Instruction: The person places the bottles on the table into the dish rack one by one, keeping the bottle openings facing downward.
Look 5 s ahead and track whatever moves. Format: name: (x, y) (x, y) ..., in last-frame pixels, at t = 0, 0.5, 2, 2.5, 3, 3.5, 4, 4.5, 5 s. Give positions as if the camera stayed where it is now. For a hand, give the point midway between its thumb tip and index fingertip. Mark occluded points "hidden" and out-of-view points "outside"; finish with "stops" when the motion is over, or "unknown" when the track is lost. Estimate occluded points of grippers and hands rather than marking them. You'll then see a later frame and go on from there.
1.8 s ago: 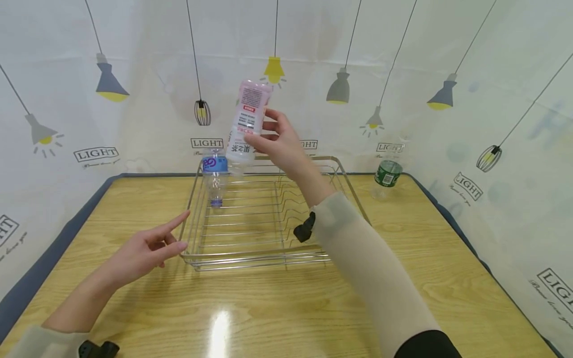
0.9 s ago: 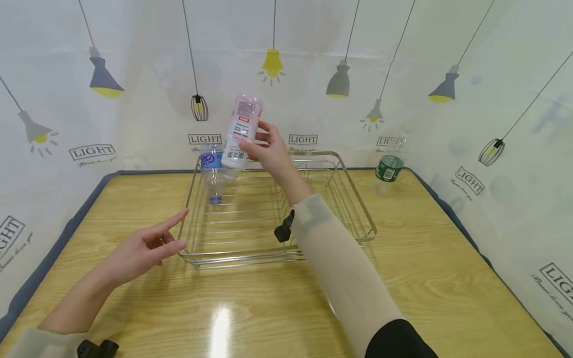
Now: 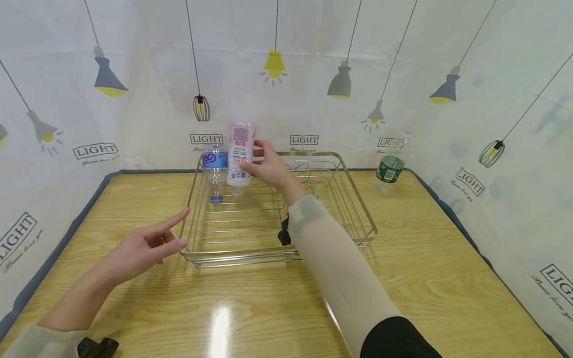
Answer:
right hand: (248, 154) (248, 157) (248, 160) (248, 161) (248, 162) (253, 149) (258, 116) (306, 133) (357, 157)

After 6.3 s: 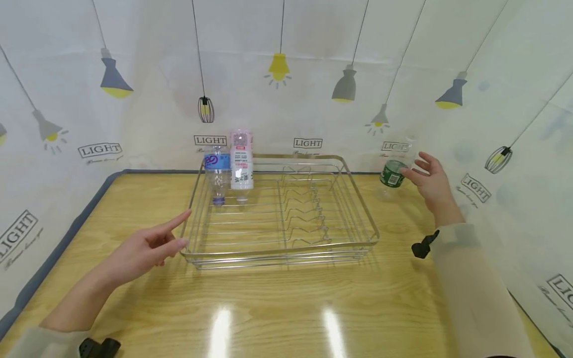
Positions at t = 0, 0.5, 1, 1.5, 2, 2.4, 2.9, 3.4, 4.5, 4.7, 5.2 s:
clear green-label plastic bottle: (396, 167) (395, 167) (398, 161) (398, 143) (360, 148) (320, 175) (295, 188) (289, 190) (273, 185) (276, 184) (274, 192)
left hand: (195, 223) (194, 223) (194, 223) (193, 218) (210, 208) (250, 190) (279, 171) (275, 176) (242, 188) (246, 188) (267, 196)
right hand: (405, 159) (398, 157) (399, 150) (397, 131) (358, 136) (316, 163) (293, 179) (289, 184) (312, 184) (316, 179) (309, 176)

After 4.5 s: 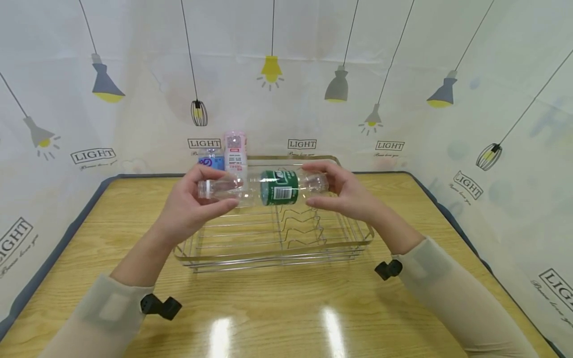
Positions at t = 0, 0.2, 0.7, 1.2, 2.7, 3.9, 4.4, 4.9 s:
clear green-label plastic bottle: (266, 187) (269, 185) (267, 194) (266, 179) (279, 165) (258, 119) (252, 120) (254, 134)
left hand: (235, 190) (239, 190) (260, 198) (260, 188) (238, 193) (190, 230) stops
right hand: (306, 185) (309, 180) (302, 176) (304, 162) (286, 157) (266, 117) (261, 116) (263, 126)

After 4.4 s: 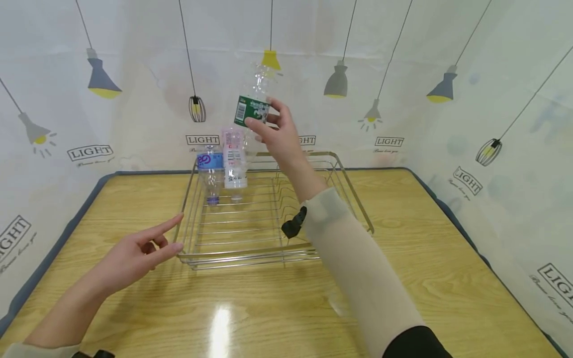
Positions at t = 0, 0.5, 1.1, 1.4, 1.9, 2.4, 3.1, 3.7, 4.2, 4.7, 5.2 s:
clear green-label plastic bottle: (251, 116) (253, 130) (260, 149) (259, 155) stops
right hand: (259, 112) (262, 122) (266, 139) (266, 145) (265, 148) (265, 150) (265, 151) (265, 153) (266, 154) (267, 154) (271, 136)

